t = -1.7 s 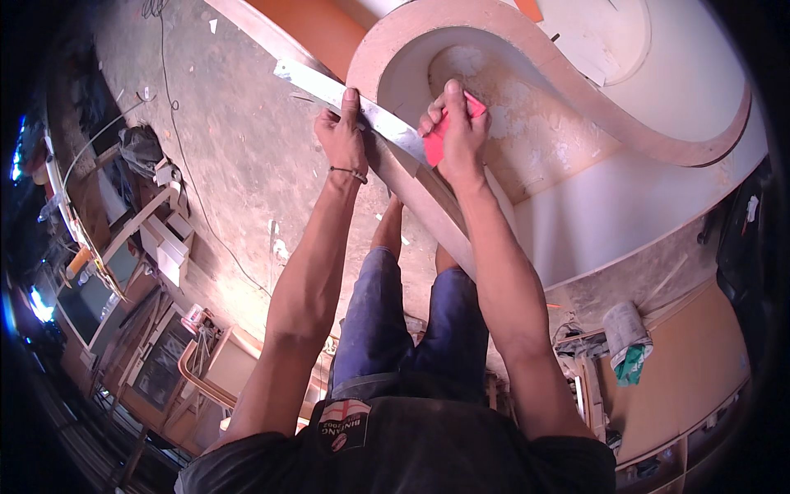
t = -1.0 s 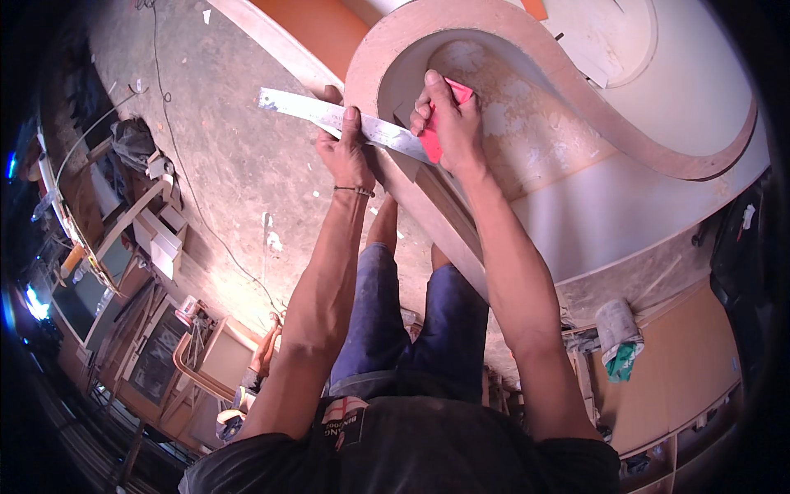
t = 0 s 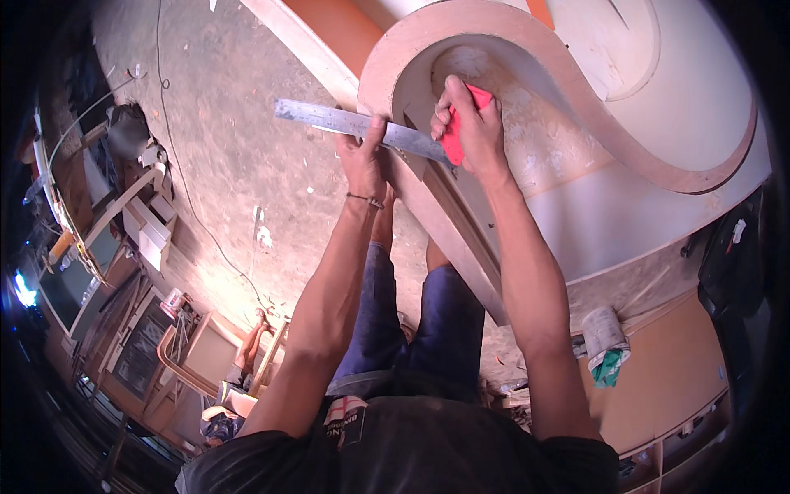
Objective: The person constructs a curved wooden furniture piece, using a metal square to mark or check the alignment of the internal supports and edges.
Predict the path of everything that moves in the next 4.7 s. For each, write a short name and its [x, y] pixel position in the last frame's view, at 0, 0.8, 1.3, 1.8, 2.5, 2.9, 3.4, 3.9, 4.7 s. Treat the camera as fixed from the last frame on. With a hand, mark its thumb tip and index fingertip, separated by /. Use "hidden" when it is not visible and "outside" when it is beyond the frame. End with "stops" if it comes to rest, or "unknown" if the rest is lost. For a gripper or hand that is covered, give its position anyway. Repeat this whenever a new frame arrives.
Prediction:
metal try square with red handle: [397, 136] [390, 150] [392, 151] [394, 149] [410, 250] [564, 268] [553, 338] [610, 363] [651, 264]
left hand: [375, 116]/[354, 103] [373, 122]/[350, 109] [375, 126]/[365, 110] [373, 130]/[361, 116] [269, 191]/[262, 188] [458, 94]/[461, 32] [569, 165]/[609, 127] [593, 186]/[631, 144] [687, 290]/[727, 271]
right hand: [452, 76]/[445, 108] [440, 94]/[434, 127] [435, 96]/[431, 128] [435, 87]/[432, 116] [490, 207]/[471, 225] [574, 317]/[570, 310] [543, 382]/[549, 371] [587, 396]/[596, 372] [641, 324]/[647, 299]

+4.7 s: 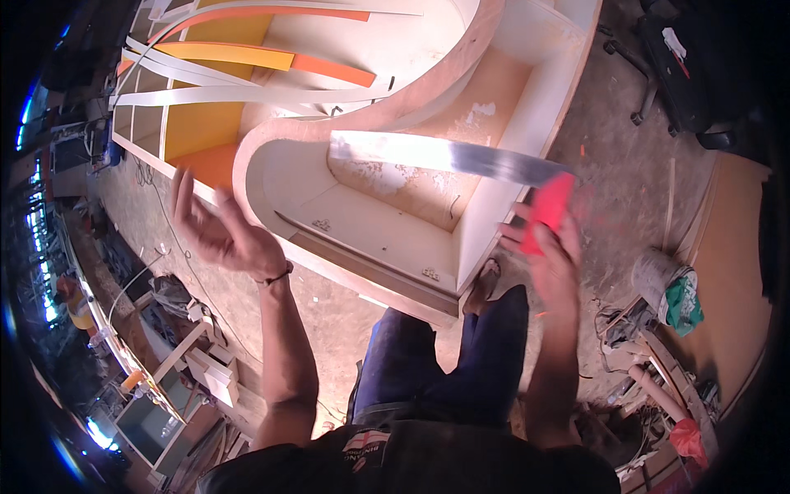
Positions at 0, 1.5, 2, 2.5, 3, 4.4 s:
metal try square with red handle: [484, 162] [420, 102] [438, 94] [451, 80] [450, 77] [464, 67]
left hand: [228, 180]/[193, 168] [420, 116]/[422, 80] [437, 111]/[441, 71] [454, 97]/[451, 58] [455, 92]/[452, 55] [463, 82]/[451, 48]
right hand: [544, 223]/[539, 194] [442, 116]/[436, 124] [462, 107]/[457, 116] [473, 93]/[469, 105] [469, 89]/[465, 100] [496, 73]/[493, 84]

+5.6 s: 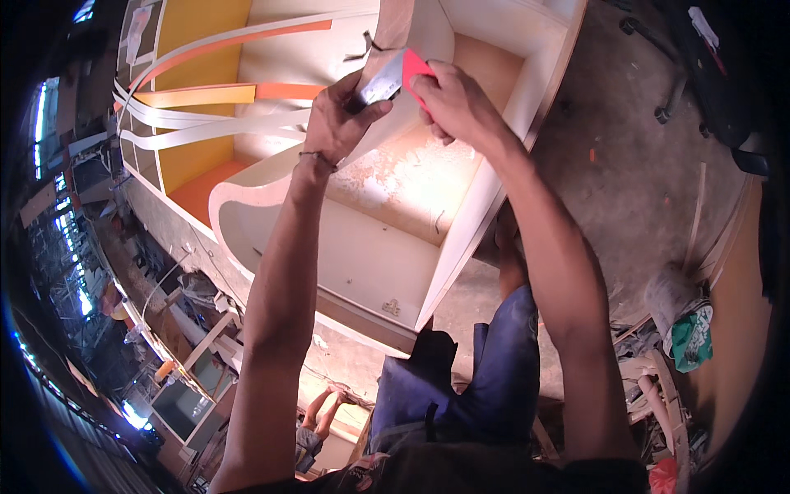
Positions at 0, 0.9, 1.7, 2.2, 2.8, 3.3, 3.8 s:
metal try square with red handle: [379, 85] [395, 67] [407, 40] [418, 41] [429, 30] [438, 15] [437, 14]
curled white edge trimming strip: [367, 47] [367, 47] [393, 49] [383, 34] [405, 42] [409, 31] [413, 22]
left hand: [393, 106]/[373, 90] [408, 86]/[383, 80] [421, 60]/[400, 36] [355, 12]/[369, 30] [432, 53]/[393, 20] [442, 35]/[398, 14] [431, 36]/[389, 2]
right hand: [417, 80]/[422, 95] [430, 61]/[438, 79] [443, 27]/[449, 46] [454, 36]/[464, 54] [458, 23]/[471, 35] [468, 6]/[480, 20] [461, 8]/[478, 24]

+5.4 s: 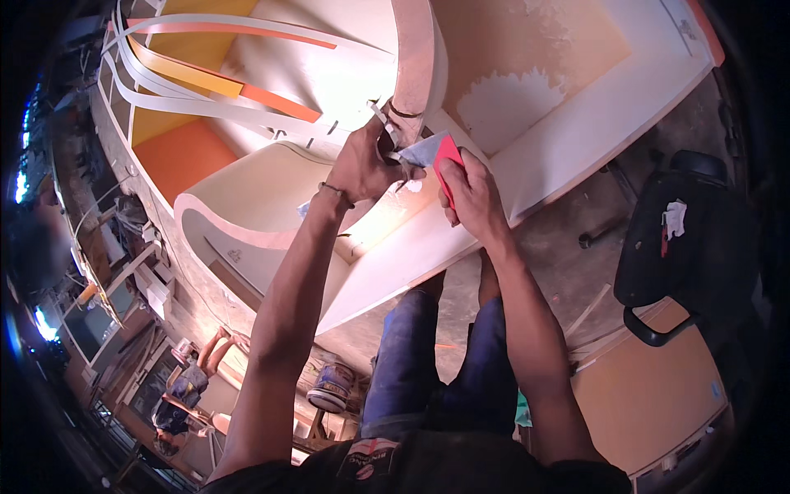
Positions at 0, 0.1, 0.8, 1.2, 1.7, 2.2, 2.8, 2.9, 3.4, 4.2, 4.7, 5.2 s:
metal try square with red handle: [416, 153] [416, 152] [421, 133] [418, 124] [438, 104] [429, 99] [427, 99] [425, 98] [428, 100] [414, 79] [432, 81] [435, 58]
curled white edge trimming strip: [388, 128] [389, 128] [412, 145] [405, 135] [418, 108] [404, 104] [400, 107] [399, 106] [372, 81] [400, 75] [403, 54] [418, 58]
left hand: [419, 173]/[397, 137] [421, 170]/[397, 136] [429, 162]/[401, 100] [429, 152]/[396, 98] [453, 122]/[390, 58] [440, 111]/[402, 64] [442, 111]/[397, 73] [441, 109]/[397, 72] [388, 74]/[368, 61] [443, 87]/[402, 55] [431, 59]/[390, 44] [455, 78]/[398, 41]
right hand: [443, 162]/[444, 175] [444, 160]/[445, 174] [450, 141]/[450, 157] [439, 129]/[443, 145] [455, 119]/[459, 130] [451, 108]/[457, 111] [450, 103]/[456, 111] [448, 101]/[455, 109] [456, 93]/[460, 107] [444, 73]/[449, 84] [463, 72]/[465, 87] [466, 42]/[472, 64]

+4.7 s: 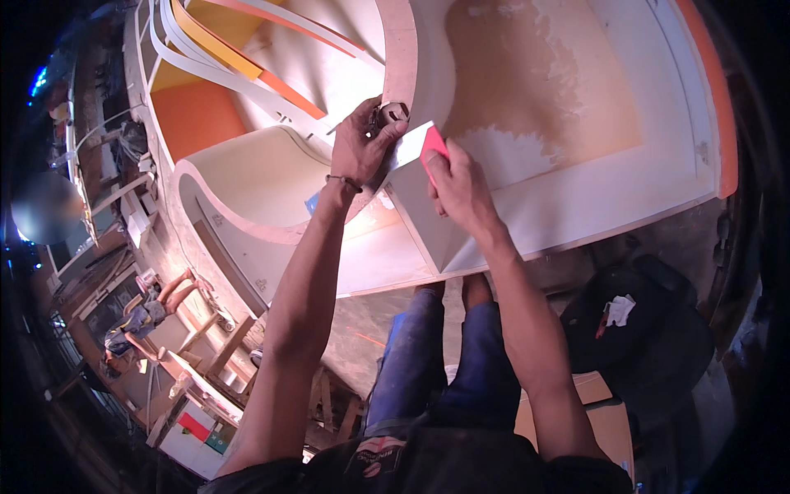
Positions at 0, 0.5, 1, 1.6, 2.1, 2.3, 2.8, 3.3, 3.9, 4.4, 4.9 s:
metal try square with red handle: [404, 151] [415, 129] [402, 126] [419, 109] [407, 98] [413, 115] [415, 90] [431, 91] [412, 73] [422, 59] [414, 47]
curled white edge trimming strip: [390, 115] [402, 123] [390, 124] [386, 116] [390, 96] [384, 98] [393, 159] hidden hidden hidden hidden
left hand: [410, 130]/[386, 98] [425, 153]/[392, 99] [417, 147]/[387, 101] [428, 131]/[385, 79] [419, 120]/[397, 87] [407, 102]/[395, 89] [403, 152]/[397, 149] [399, 304]/[381, 303] [425, 82]/[406, 69] [404, 37]/[386, 33] [436, 55]/[392, 24]
right hand: [431, 152]/[433, 161] [444, 125]/[446, 142] [430, 120]/[437, 130] [453, 103]/[456, 122] [433, 90]/[440, 107] [435, 108]/[440, 120] [459, 65]/[466, 84] [463, 69]/[469, 88] [436, 59]/[447, 75] [454, 46]/[458, 65] [441, 32]/[455, 49]

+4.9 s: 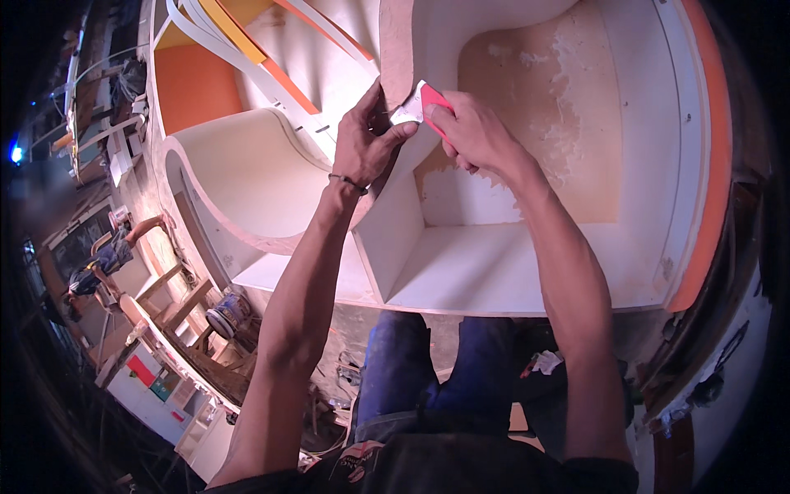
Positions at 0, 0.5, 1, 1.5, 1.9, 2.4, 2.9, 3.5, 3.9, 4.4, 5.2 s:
metal try square with red handle: [404, 114] [394, 140] [410, 90] [397, 85] [417, 100] [410, 62] [400, 72] [413, 37] [402, 23] [424, 9] [418, 1]
left hand: [422, 128]/[391, 75] [378, 86]/[373, 81] [435, 102]/[400, 75] [419, 89]/[400, 73] [381, 51]/[372, 53] [432, 75]/[386, 26] [420, 59]/[391, 24] [434, 47]/[394, 7] [418, 35]/[401, 9] [431, 32]/outside [407, 17]/outside
right hand: [434, 107]/[444, 124] [432, 122]/[436, 136] [446, 83]/[453, 99] [430, 79]/[438, 93] [461, 91]/[460, 105] [448, 50]/[454, 65] [432, 59]/[440, 75] [447, 28]/[452, 46] [435, 19]/[442, 35] [454, 11]/[452, 28] [439, 8]/[435, 22]

